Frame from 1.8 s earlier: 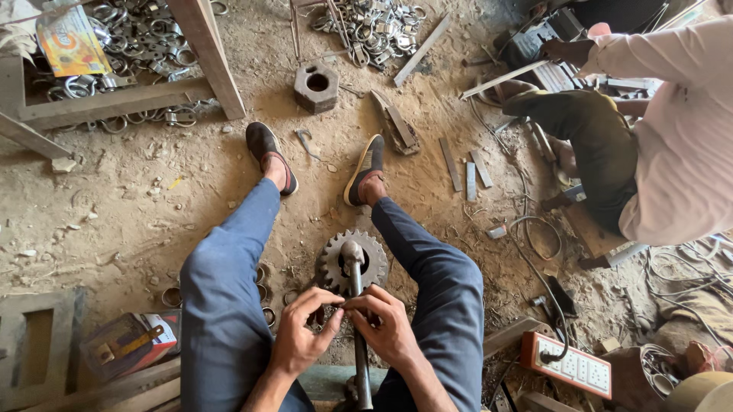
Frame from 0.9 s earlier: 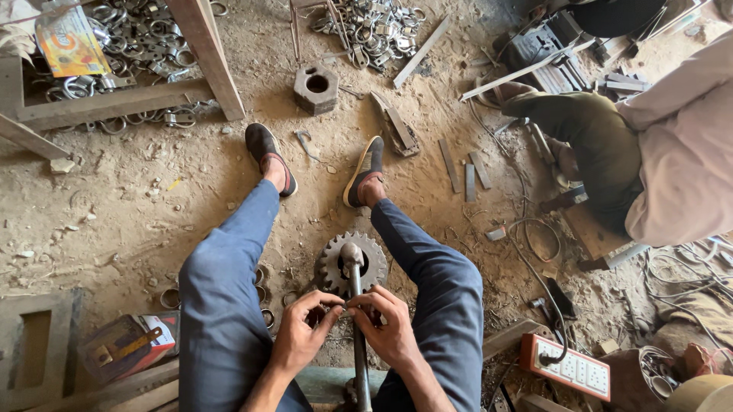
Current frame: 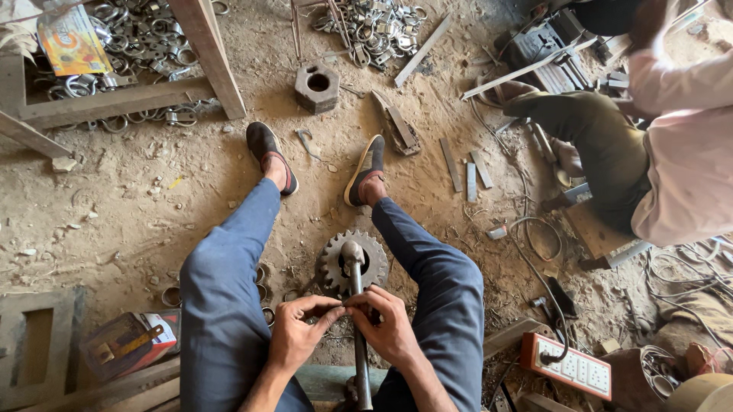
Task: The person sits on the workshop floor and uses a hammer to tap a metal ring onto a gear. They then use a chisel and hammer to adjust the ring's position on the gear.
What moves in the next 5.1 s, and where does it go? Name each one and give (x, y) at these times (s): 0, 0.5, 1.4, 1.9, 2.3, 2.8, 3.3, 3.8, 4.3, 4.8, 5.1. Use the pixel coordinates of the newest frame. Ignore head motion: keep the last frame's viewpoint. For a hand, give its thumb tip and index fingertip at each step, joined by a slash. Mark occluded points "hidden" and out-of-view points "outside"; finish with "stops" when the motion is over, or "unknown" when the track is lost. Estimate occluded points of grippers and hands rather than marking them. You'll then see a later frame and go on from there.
left hand: (342, 312)/(341, 304) (341, 312)/(342, 306) (337, 304)/(336, 303) (336, 300)/(336, 296) (334, 304)/(334, 298) (336, 304)/(335, 299) (332, 299)/(331, 300) (342, 309)/(344, 305) (343, 314)/(342, 310) (360, 305)/(299, 215) (500, 302)/(413, 67)
right hand: (350, 311)/(350, 302) (349, 313)/(348, 303) (349, 313)/(349, 304) (374, 302)/(375, 306) (376, 302)/(378, 310) (374, 297)/(382, 309) (358, 308)/(356, 296) (351, 316)/(354, 304) (351, 319)/(352, 309) (409, 302)/(518, 255) (540, 297)/outside

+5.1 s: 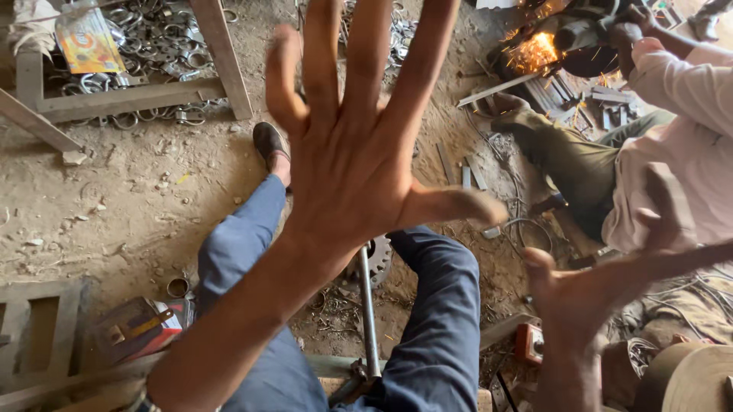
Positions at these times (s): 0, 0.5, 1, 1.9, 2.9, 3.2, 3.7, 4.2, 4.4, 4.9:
left hand: (485, 222)/(416, 37) (510, 149)/(385, 91) (510, 127)/(377, 86) (480, 129)/(480, 134) (352, 293)/(352, 289) (351, 288)/(352, 285) (350, 289)/(350, 286) (350, 294)/(348, 290) (350, 296)/(347, 295) (345, 281)/(342, 279)
right hand: (521, 246)/(708, 249) (635, 251)/outside (672, 265)/(732, 295) (638, 254)/outside (359, 296)/(362, 286) (359, 293)/(362, 281) (357, 295)/(361, 286) (359, 296)/(362, 288) (360, 292)/(361, 287) (356, 283)/(363, 281)

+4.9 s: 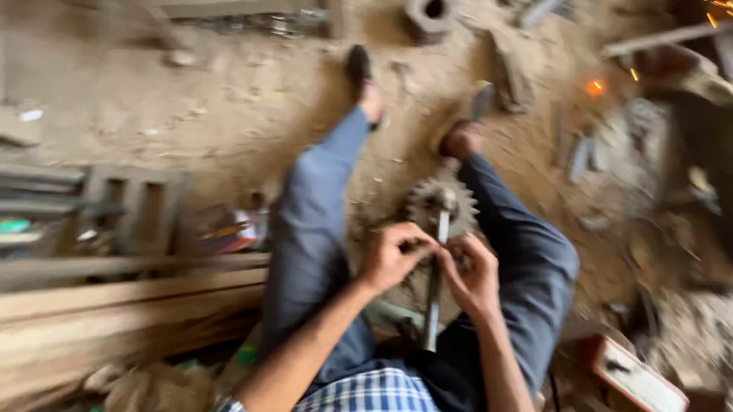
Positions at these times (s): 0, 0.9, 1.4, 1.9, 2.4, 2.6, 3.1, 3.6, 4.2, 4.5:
ball-peen hammer: (441, 241) (433, 210) (435, 203) (514, 228) (483, 246) (507, 240) (507, 226) (510, 221) (487, 228) (487, 220)
wide metal ring: hidden hidden hidden (350, 201) (451, 207) (452, 206) (452, 205) (448, 203) stops
left hand: (429, 238)/(426, 234) (281, 192)/(274, 180) (316, 234)/(308, 227) (332, 217)/(347, 181) (466, 223)/(451, 187) (460, 223)/(449, 189) (462, 223)/(452, 189) (464, 227)/(451, 181) (460, 218)/(449, 181) (460, 219)/(450, 182)
right hand: (438, 243)/(446, 243) (427, 222)/(441, 188) (429, 225)/(443, 193) (505, 247)/(525, 211) (474, 263)/(491, 233) (497, 268)/(516, 229) (501, 255)/(515, 213) (508, 253)/(523, 210) (493, 254)/(496, 215) (493, 249)/(497, 209)

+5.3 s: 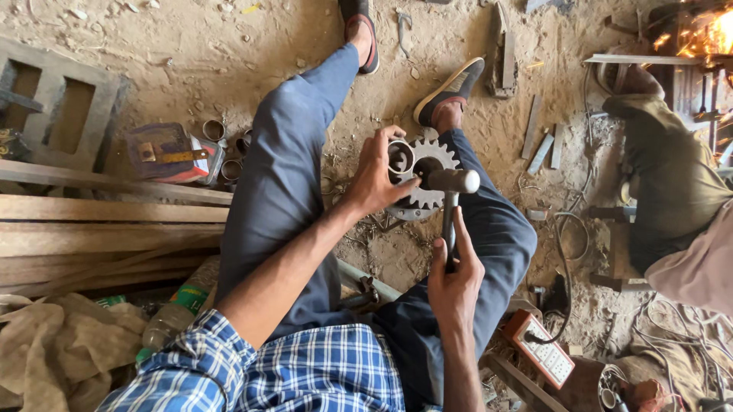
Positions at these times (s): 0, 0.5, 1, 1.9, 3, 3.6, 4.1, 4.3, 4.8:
ball-peen hammer: (449, 212) (444, 195) (435, 181) (446, 181) (426, 181) (431, 174) (415, 178) (415, 182) (419, 198)
left hand: (413, 180)/(399, 135) (407, 180)/(395, 124) (407, 178)/(400, 134) (405, 172)/(384, 129) (406, 176)/(390, 136) (408, 181)/(388, 138) (410, 183)/(384, 138) (413, 183)/(390, 138) (411, 181)/(391, 140)
right hand: (440, 240)/(461, 207) (439, 223)/(453, 187) (432, 211)/(440, 173) (439, 209)/(453, 174) (426, 206)/(435, 168) (429, 199)/(438, 162) (411, 207)/(417, 168) (413, 214)/(417, 174) (420, 228)/(427, 189)

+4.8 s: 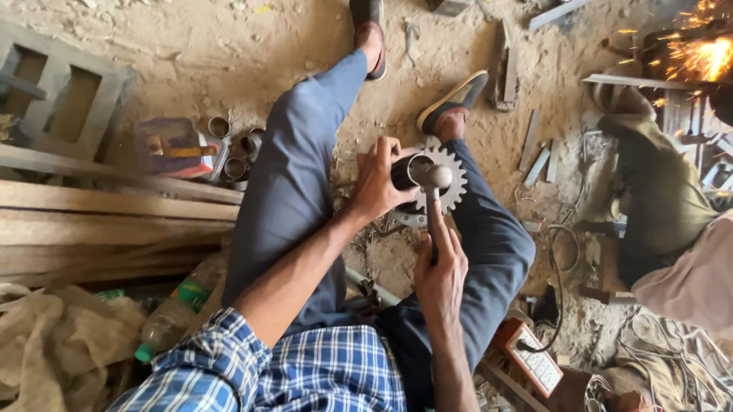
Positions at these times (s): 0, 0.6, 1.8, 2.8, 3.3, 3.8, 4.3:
ball-peen hammer: (433, 204) (458, 212) (446, 201) (447, 193) (453, 209) (449, 197) (462, 190)
left hand: (422, 187)/(405, 145) (424, 183)/(410, 149) (420, 187)/(420, 150) (419, 192)/(413, 123) (429, 183)/(418, 146) stops
right hand: (432, 233)/(442, 195) (456, 236)/(473, 202) (442, 228)/(459, 192) (441, 219)/(459, 180) (443, 237)/(457, 199) (447, 228)/(461, 190) (451, 227)/(466, 187)

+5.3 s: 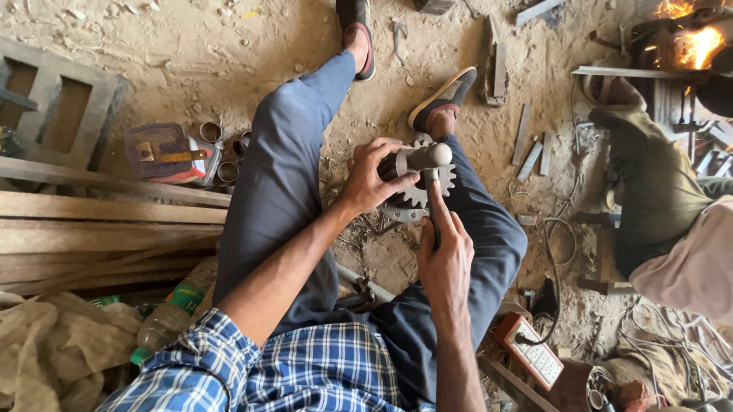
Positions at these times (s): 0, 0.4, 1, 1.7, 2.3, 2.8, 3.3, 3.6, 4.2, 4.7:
ball-peen hammer: (432, 187) (432, 186) (437, 183) (438, 190) (450, 181) (430, 187) (431, 187) (445, 194) (445, 198) (455, 187)
right hand: (429, 219)/(439, 179) (436, 219)/(449, 178) (433, 215)/(444, 175) (435, 217)/(444, 181) (439, 213)/(453, 175) (429, 216)/(442, 176) (428, 223)/(437, 182) (440, 222)/(454, 186) (439, 226)/(454, 191) (450, 216)/(466, 177)

